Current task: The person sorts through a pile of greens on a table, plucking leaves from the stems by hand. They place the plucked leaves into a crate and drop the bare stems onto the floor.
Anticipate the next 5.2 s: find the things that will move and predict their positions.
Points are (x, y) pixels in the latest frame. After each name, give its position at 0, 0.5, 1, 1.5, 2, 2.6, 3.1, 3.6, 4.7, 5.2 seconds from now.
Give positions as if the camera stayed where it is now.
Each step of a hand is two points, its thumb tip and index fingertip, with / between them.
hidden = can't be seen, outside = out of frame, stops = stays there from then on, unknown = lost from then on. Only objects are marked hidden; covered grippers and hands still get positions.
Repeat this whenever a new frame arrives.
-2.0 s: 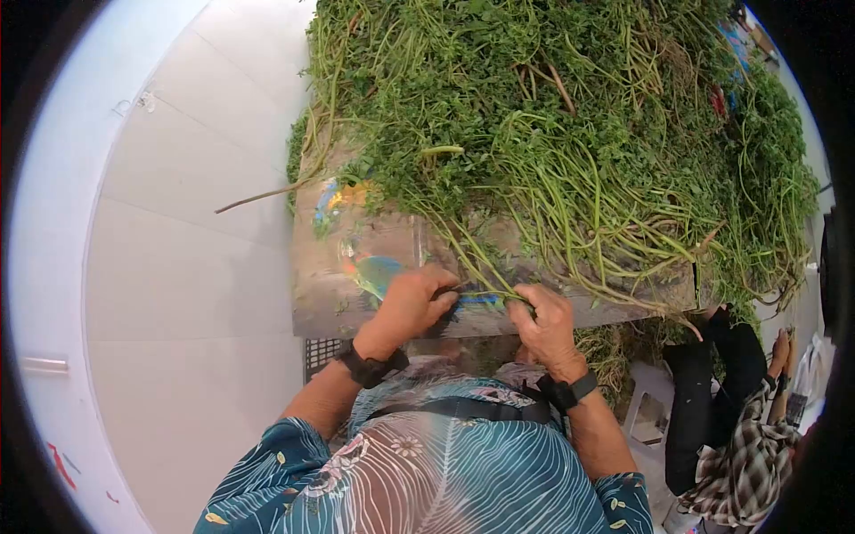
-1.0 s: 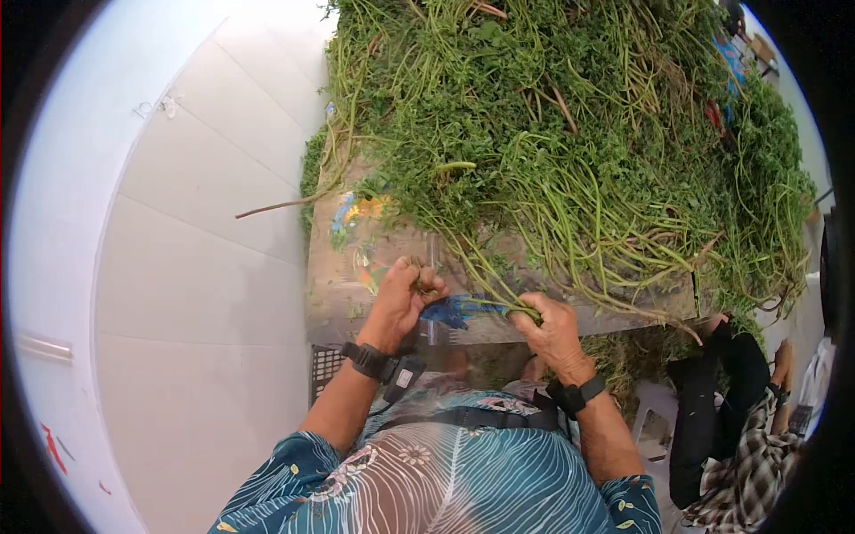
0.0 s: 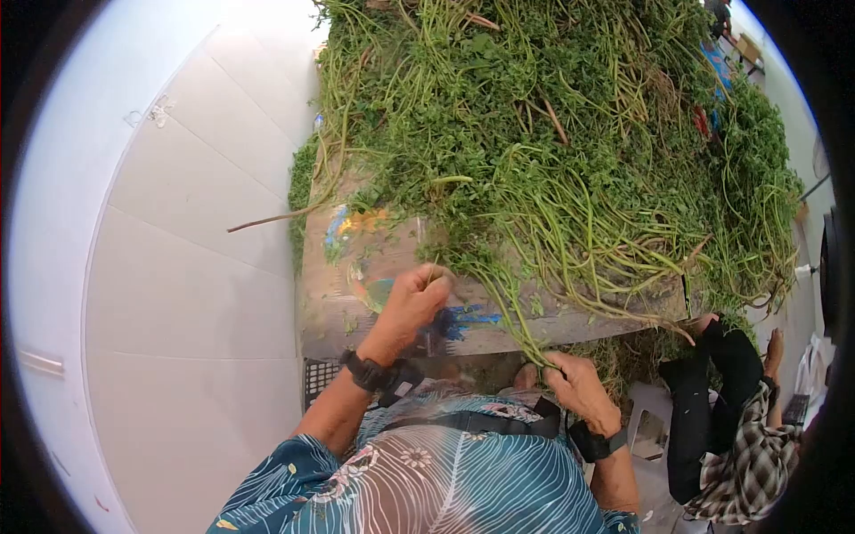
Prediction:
left hand: (447, 280)/(453, 286) (484, 282)/(481, 271) (495, 295)/(498, 284) (481, 293)/(481, 288) (448, 258)/(454, 254) (490, 281)/(490, 266) (486, 272)/(485, 265) (473, 275)/(476, 264) (392, 222)/(396, 229) (403, 253)/(406, 258)

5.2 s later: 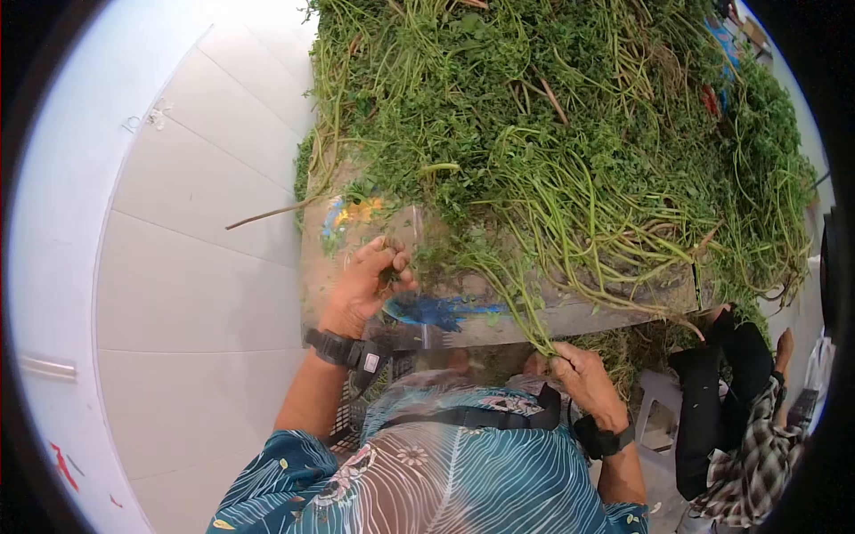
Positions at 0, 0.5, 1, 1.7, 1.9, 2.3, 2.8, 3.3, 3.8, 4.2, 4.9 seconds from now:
small bunch of thin green stems: (510, 294) (509, 306) (514, 309) (522, 315) (520, 314) (528, 303) (512, 307) (503, 307) (518, 299) (503, 288) (513, 302)
handful of plucked green leaves: (390, 271) hidden hidden hidden hidden hidden hidden hidden (426, 279) (431, 296) (439, 326)
left hand: (393, 245)/(396, 249) (420, 222)/(419, 234) (427, 233)/(428, 230) (488, 281)/(490, 274) (486, 281)/(486, 274) (496, 260)/(496, 266) (463, 275)/(466, 271) (422, 231)/(423, 225) (430, 254)/(434, 260) (517, 340)/(524, 339) (456, 283)/(454, 294)
right hand: (554, 359)/(547, 360) (557, 370)/(553, 358) (563, 375)/(558, 360) (561, 372)/(555, 357) (559, 372)/(554, 357) (562, 362)/(555, 352) (559, 363)/(557, 343) (555, 363)/(551, 348) (548, 368)/(546, 359) (525, 340)/(524, 331) (552, 361)/(542, 354)

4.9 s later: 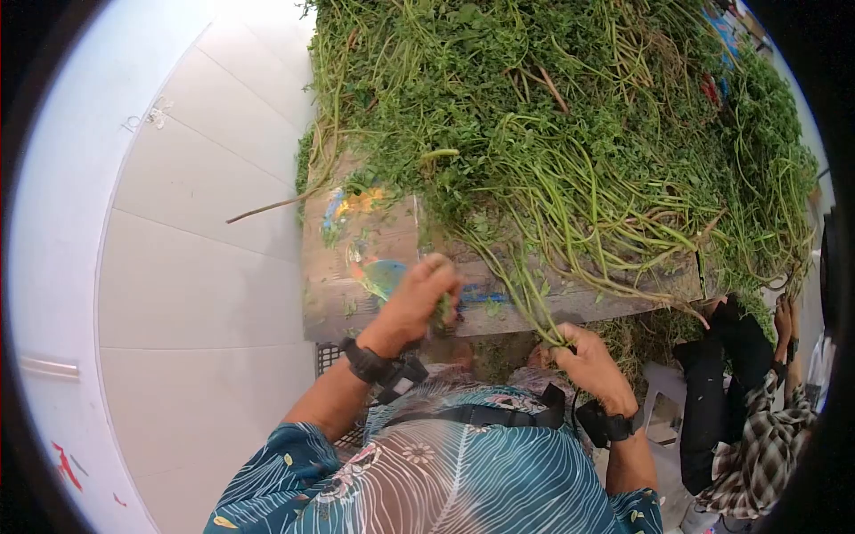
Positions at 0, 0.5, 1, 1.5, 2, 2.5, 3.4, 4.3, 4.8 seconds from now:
small bunch of thin green stems: (516, 290) (515, 307) (521, 301) (508, 302) (573, 286) (545, 249) (459, 258) (345, 394) (282, 401)
handful of plucked green leaves: (441, 314) hidden hidden hidden (408, 267) (501, 338) (400, 350) (364, 437) (314, 428)
left hand: (458, 270)/(456, 281) (469, 271)/(470, 242) (432, 269)/(435, 254) (415, 257)/(414, 247) (415, 239)/(419, 242) (516, 302)/(530, 281) (416, 352)/(411, 350) (367, 431)/(371, 427) (302, 406)/(313, 407)
right hand: (556, 349)/(546, 343) (566, 366)/(551, 358) (575, 354)/(562, 343) (555, 362)/(559, 357) (584, 356)/(573, 351) (523, 290)/(518, 280) (459, 332)/(454, 337) (377, 403)/(379, 396) (327, 396)/(327, 388)

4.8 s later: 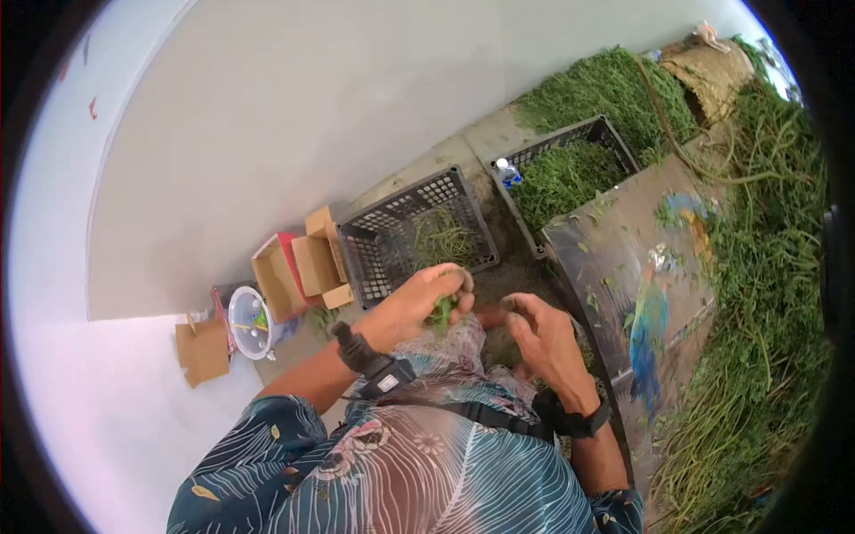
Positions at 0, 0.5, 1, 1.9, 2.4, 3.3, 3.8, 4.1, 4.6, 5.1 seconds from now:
handful of plucked green leaves: (442, 311) (539, 294) (552, 141) hidden hidden hidden hidden hidden hidden hidden
bunch of long leafy green stems: hidden hidden hidden (692, 400) (692, 400) (689, 376) (692, 396) (691, 366) (692, 381) (689, 384)
pair of brownish-green leafy stems: hidden hidden hidden hidden hidden (697, 406) (676, 404) (683, 402) (691, 410) (693, 413)
left hand: (462, 280)/(468, 291) (565, 250)/(567, 267) (554, 102)/(559, 111) (662, 341)/(652, 345) (656, 340)/(652, 343) (669, 441)/(669, 437) (647, 432)/(646, 427) (657, 427)/(660, 421) (668, 428)/(668, 420) (671, 436)/(677, 426)
right hand: (512, 320)/(511, 303) (625, 361)/(620, 348) (670, 369)/(669, 361) (674, 383)/(678, 372) (669, 485)/(684, 484) (684, 438)/(681, 422) (698, 460)/(695, 452) (688, 459)/(678, 450) (699, 437)/(696, 429) (706, 430)/(708, 422)

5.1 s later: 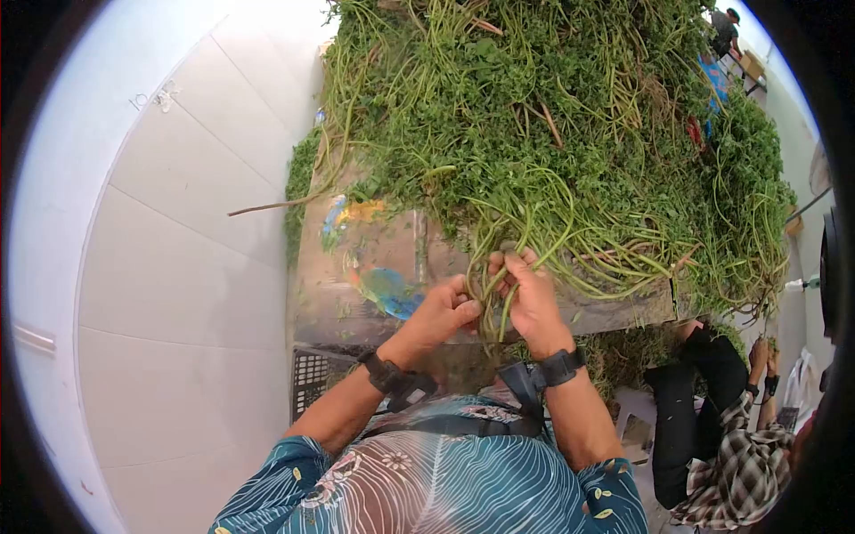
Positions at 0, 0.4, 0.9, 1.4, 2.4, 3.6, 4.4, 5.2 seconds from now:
bunch of long leafy green stems: (529, 236) (538, 234) (449, 231) (525, 229) (517, 237) (522, 254) (537, 249) (519, 243)
pair of brownish-green leafy stems: (476, 270) (478, 274) (475, 276) (471, 278) (478, 277) (462, 266) (458, 267) (474, 291)
left hand: (481, 302)/(486, 290) (479, 305)/(488, 298) (471, 307)/(469, 300) (470, 295)/(475, 295) (472, 303)/(474, 296) (456, 309)/(466, 315) (463, 322)/(466, 325) (470, 319)/(477, 322)
right hand: (509, 252)/(506, 247) (512, 260)/(507, 251) (438, 297)/(439, 286) (499, 245)/(489, 248) (490, 268)/(487, 276) (497, 288)/(489, 290) (508, 266)/(502, 272) (483, 272)/(479, 285)

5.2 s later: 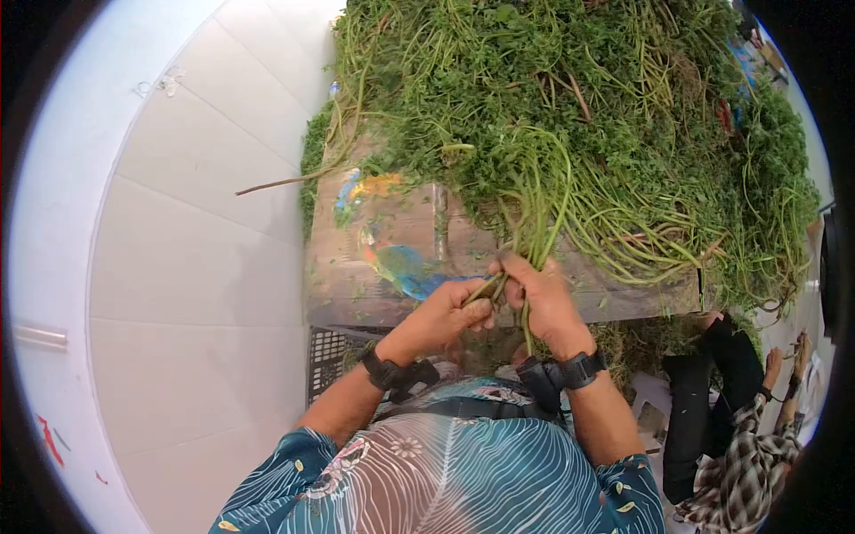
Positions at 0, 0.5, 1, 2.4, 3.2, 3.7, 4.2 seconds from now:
bunch of long leafy green stems: (544, 220) (555, 223) (558, 220) (557, 227) (566, 230) (562, 223) (580, 178)
pair of brownish-green leafy stems: (497, 274) (498, 281) (490, 269) (480, 272) (472, 255) (485, 261) (448, 240)
left hand: (493, 304)/(499, 307) (462, 285)/(478, 292) (451, 304)/(456, 285) (432, 296)/(439, 304) (430, 275)/(433, 287) (435, 291)/(434, 296) (416, 269)/(423, 281)
right hand: (507, 254)/(502, 267) (528, 241)/(517, 243) (538, 233)/(527, 234) (531, 249)/(526, 254) (542, 250)/(535, 253) (545, 251)/(537, 252) (603, 203)/(594, 224)

